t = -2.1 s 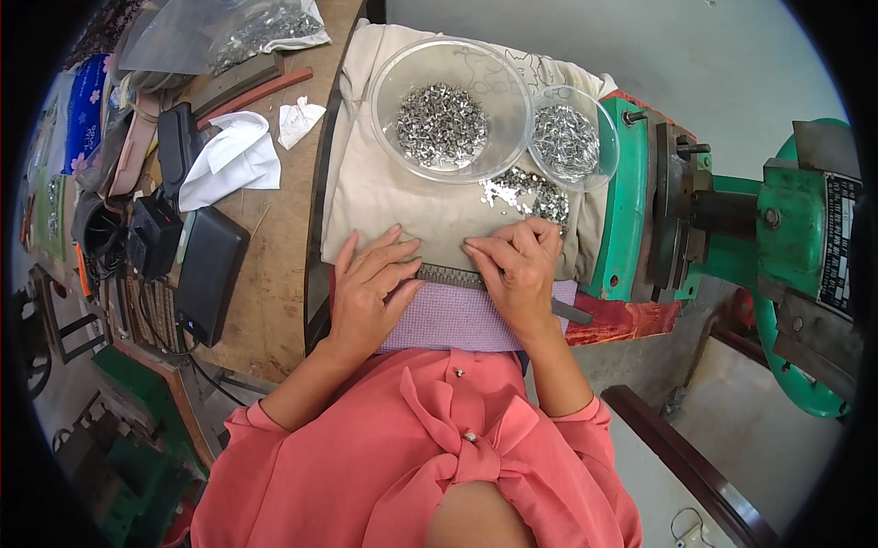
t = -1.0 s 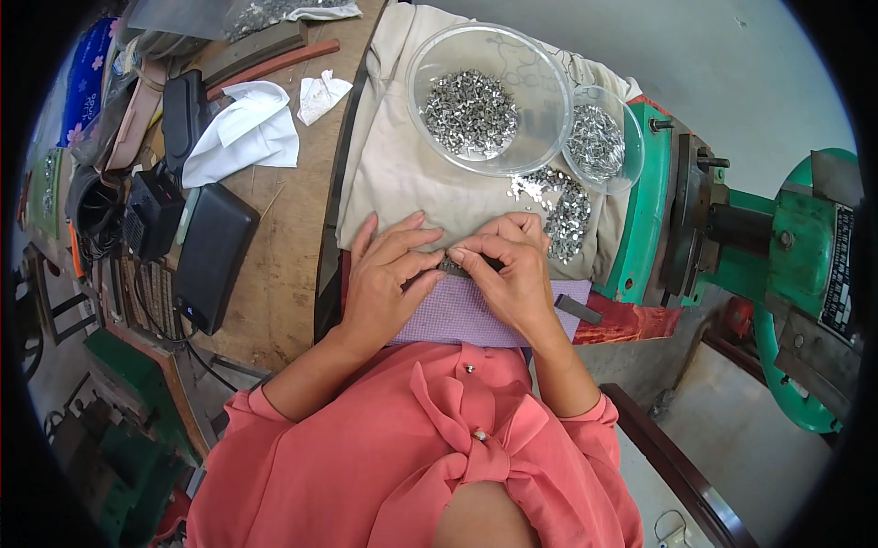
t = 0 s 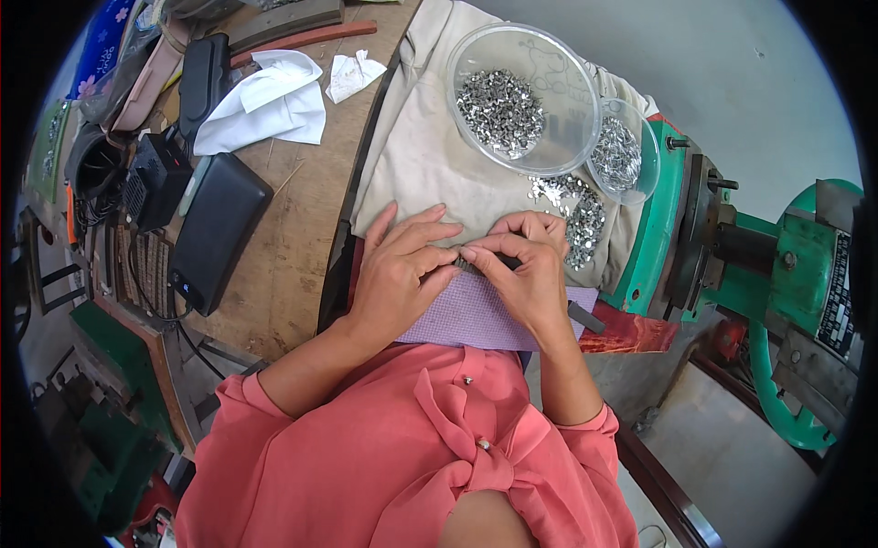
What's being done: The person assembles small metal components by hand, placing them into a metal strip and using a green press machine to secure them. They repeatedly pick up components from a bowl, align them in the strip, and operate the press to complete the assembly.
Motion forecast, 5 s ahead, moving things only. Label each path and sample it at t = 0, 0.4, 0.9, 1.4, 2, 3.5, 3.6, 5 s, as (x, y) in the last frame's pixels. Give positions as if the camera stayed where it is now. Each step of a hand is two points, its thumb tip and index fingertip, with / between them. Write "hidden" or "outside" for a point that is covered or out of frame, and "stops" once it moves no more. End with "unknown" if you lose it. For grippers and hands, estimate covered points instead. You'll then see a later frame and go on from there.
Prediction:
slotted metal strip: (471, 263) (470, 263) (477, 263) (482, 262) (483, 267) (486, 275) (486, 275) (469, 266)
right hand: (466, 258)/(473, 246) (468, 258)/(475, 245) (481, 261)/(490, 250) (485, 263)/(493, 250) (496, 270)/(504, 258) (510, 282)/(520, 271) (510, 280)/(520, 270) (466, 266)/(473, 250)

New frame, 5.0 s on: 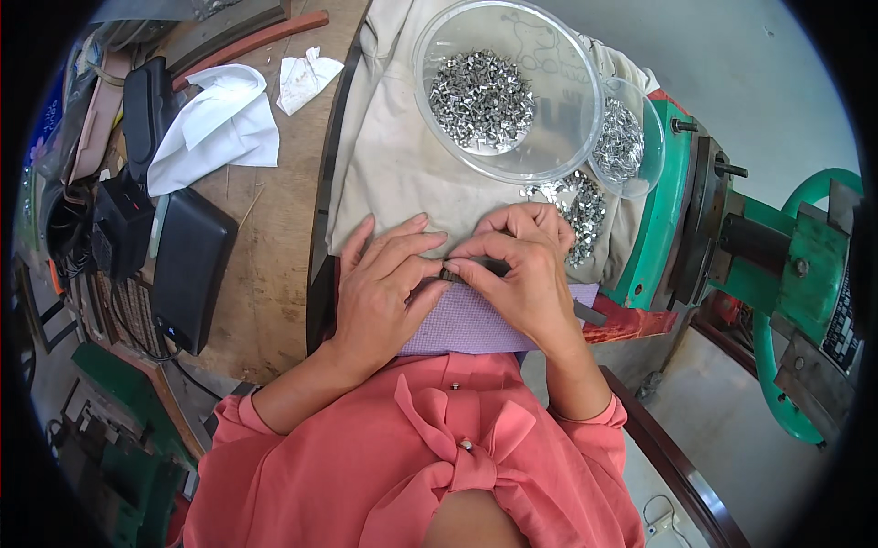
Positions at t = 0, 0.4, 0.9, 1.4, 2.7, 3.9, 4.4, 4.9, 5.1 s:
slotted metal strip: (460, 271) (486, 278) stops
right hand: (457, 271)/(463, 254) (533, 271)/(535, 261) (519, 282)/(523, 271) (508, 285)/(513, 272) (517, 244)/(527, 233) (543, 292)/(552, 281) (558, 317)/(571, 310) (575, 324)/(592, 305) (575, 323)/(591, 304)

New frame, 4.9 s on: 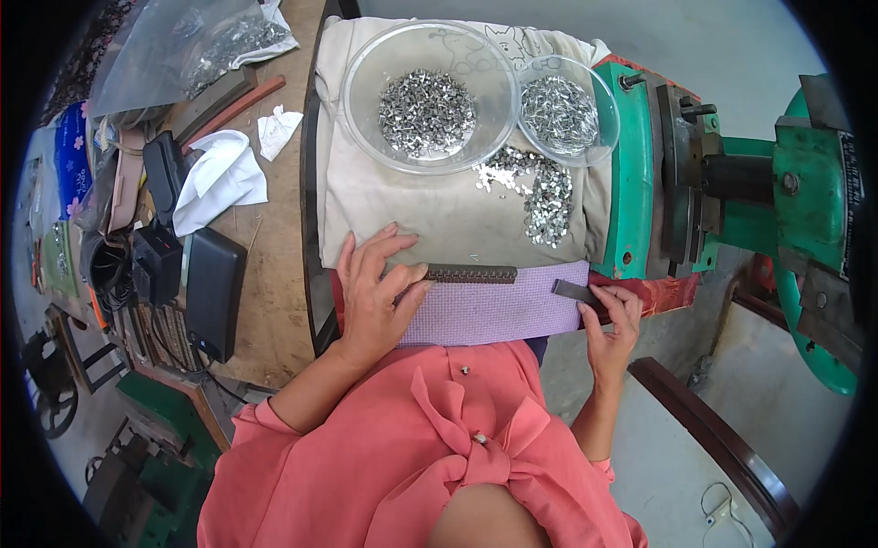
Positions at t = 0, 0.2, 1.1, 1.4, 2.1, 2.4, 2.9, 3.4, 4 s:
slotted metal strip: (469, 274) (469, 272) (462, 269) (457, 269) (472, 286) (478, 281) (626, 284) (679, 272) (671, 212)
flat dark metal bar: (580, 293) (580, 293) (462, 274) (456, 275) (478, 281) (490, 279) (657, 292) (699, 281) (692, 216)
left hand: (422, 289)/(419, 277) (423, 287)/(420, 274) (415, 273)/(402, 271) (429, 278)/(417, 272) (427, 297)/(429, 274) (427, 293)/(434, 271) (586, 272)/(616, 256) (676, 246)/(681, 241) (650, 265)/(682, 249)
right hand: (582, 308)/(594, 286) (581, 308)/(594, 286) (487, 286)/(491, 263) (485, 287)/(487, 267) (503, 295)/(518, 273) (505, 293)/(520, 277) (631, 303)/(654, 294) (662, 300)/(679, 297) (656, 268)/(672, 259)

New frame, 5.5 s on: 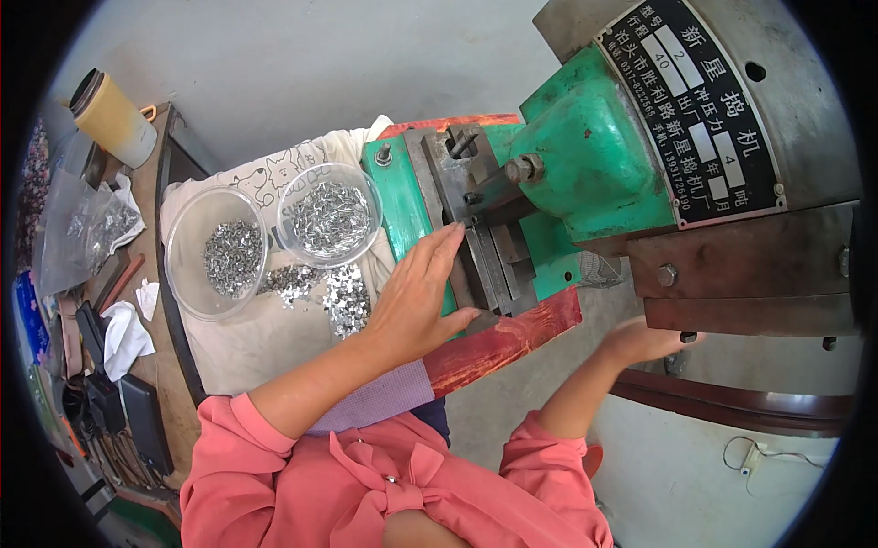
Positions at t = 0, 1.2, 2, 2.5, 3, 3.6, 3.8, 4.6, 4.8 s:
slotted metal strip: (484, 260) (480, 229) (479, 230) (478, 233) (477, 236) (480, 272) (493, 269) (504, 266) (507, 265)
flat dark metal bar: (486, 260) (482, 229) (481, 230) (480, 233) (479, 236) (483, 272) (494, 268) (505, 265) (509, 264)
green press flywheel: hidden hidden hidden hidden hidden (826, 310) (763, 348) stops
left hand: (467, 314)/(461, 224) (473, 259)/(456, 179) (475, 262)/(457, 178) unknown
right hand: (689, 309)/(702, 299) (842, 266)/(839, 264) (780, 296)/(780, 295) (827, 284)/(827, 286) (801, 294)/(802, 295) (768, 287)/(781, 288) (642, 291)/(659, 282) (535, 306)/(540, 308) (516, 305)/(529, 304)

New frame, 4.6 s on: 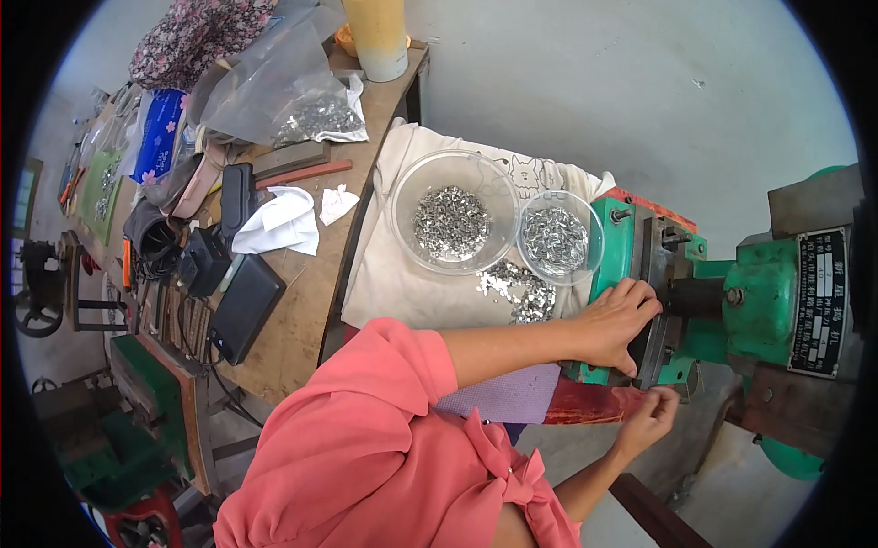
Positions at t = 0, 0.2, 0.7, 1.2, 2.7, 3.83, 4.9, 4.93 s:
slotted metal strip: (652, 345) (652, 346) (636, 414) (558, 312) (462, 373) (450, 369) (462, 373) (462, 373)
flat dark metal bar: (654, 345) (655, 345) (639, 411) (572, 311) hidden (533, 383) stops
white cloth: (279, 223) (279, 223) (279, 223) (279, 223) (279, 223) (292, 221) outside outside
left hand: (624, 372)/(656, 308) (621, 363)/(654, 308) (617, 403)/(621, 385) (552, 297)/(565, 295) (431, 379)/(432, 362) (289, 242)/(278, 212) outside outside
right hand: (650, 387)/(651, 391) (640, 379)/(646, 384) (629, 446)/(625, 447) (597, 339)/(599, 321) (501, 364)/(509, 354) (475, 359)/(483, 354) (579, 272)/(586, 267) (579, 272)/(586, 268)

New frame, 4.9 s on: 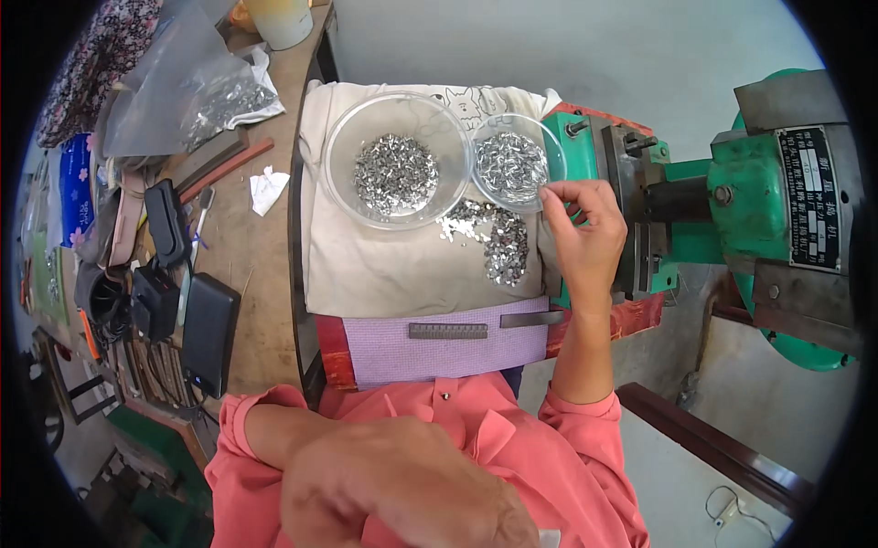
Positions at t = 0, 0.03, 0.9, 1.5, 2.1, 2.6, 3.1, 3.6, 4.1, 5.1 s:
white cloth: (547, 540) (550, 542) hidden hidden hidden (336, 419) (198, 220) (191, 230) stops
left hand: outside outside outside outside outside (326, 429)/(292, 394) (189, 226)/(179, 192) (158, 224)/(141, 196) (404, 344)/(406, 321) (439, 274)/(451, 240)
right hand: (546, 194)/(553, 188) (546, 195)/(553, 189) (558, 254)/(562, 238) (566, 286)/(567, 272) (552, 286)/(557, 275) (556, 290)/(561, 280) (510, 302)/(511, 291) (480, 257)/(480, 248) (463, 311)/(466, 303) (472, 306)/(476, 299)

